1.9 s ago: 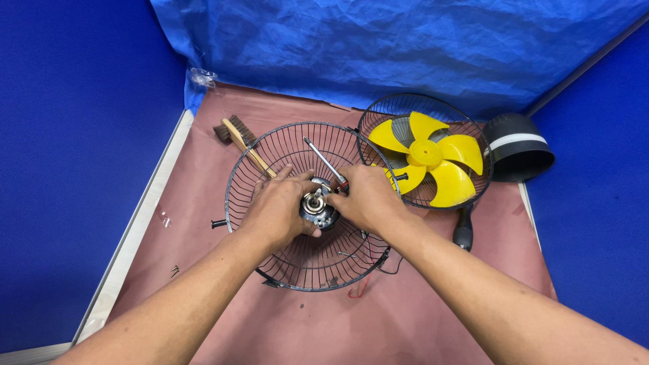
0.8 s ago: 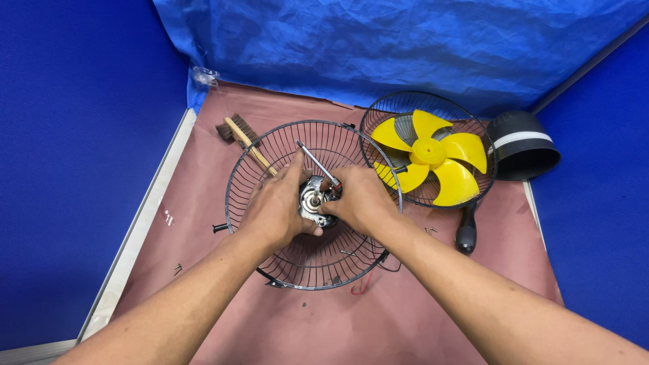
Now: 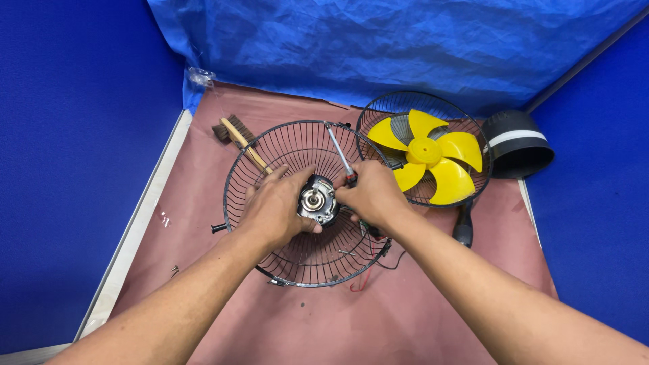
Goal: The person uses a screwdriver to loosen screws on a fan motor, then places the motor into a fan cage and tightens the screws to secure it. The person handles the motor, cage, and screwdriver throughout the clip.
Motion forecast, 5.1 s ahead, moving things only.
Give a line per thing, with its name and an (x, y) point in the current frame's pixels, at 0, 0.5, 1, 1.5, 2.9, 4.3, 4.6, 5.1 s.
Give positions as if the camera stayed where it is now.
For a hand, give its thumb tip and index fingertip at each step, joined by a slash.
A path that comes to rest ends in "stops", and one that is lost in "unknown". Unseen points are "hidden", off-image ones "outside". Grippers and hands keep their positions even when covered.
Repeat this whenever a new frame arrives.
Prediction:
left hand: (315, 237)/(311, 168) (315, 238)/(317, 194) (314, 239)/(317, 196) (312, 236)/(316, 191) (315, 237)/(315, 190) (315, 237)/(294, 149) stops
right hand: (339, 194)/(342, 190) (343, 192)/(345, 193) (337, 190)/(336, 192) (333, 198)/(333, 198) (339, 198)/(341, 199) (332, 195)/(340, 191) (330, 194)/(344, 189) (330, 180)/(341, 180)

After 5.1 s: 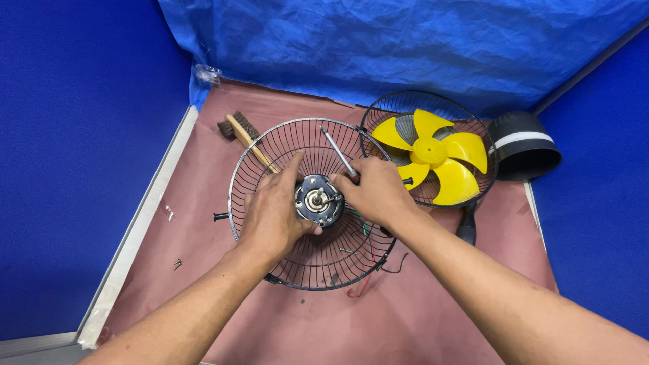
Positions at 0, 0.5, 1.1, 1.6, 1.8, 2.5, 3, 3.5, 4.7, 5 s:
screwdriver with red and black handle: (355, 177) (343, 188) (344, 193) (345, 193) (359, 184) (359, 189) (360, 196) (362, 193) (373, 188) (372, 188)
left hand: (318, 237)/(300, 150) (318, 238)/(301, 153) (317, 213)/(315, 200) (318, 217)/(312, 200) (318, 220)/(307, 182) (315, 228)/(318, 194) (308, 217)/(318, 196) (318, 242)/(316, 192) (318, 244)/(323, 191) (317, 243)/(325, 197)
right hand: (334, 179)/(345, 180) (332, 203)/(335, 197) (325, 208)/(331, 211) (327, 212)/(329, 204) (340, 197)/(339, 195) (340, 200)/(344, 196) (340, 204)/(343, 201) (347, 199)/(349, 195) (357, 194)/(361, 194) (355, 192)/(355, 192)

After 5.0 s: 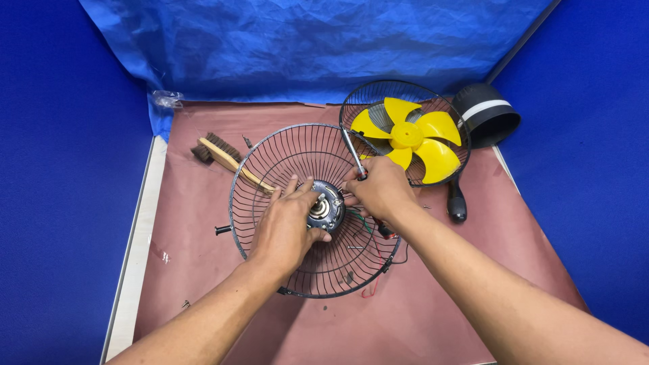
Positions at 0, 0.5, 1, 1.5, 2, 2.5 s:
screwdriver with red and black handle: (364, 176) (365, 171) (368, 174) (384, 164) (358, 186) (348, 189)
right hand: (348, 184)/(348, 184) (344, 179)/(347, 178) (350, 180)/(357, 179) (367, 169)/(377, 171) (342, 197)/(349, 191) (338, 204)/(341, 197)

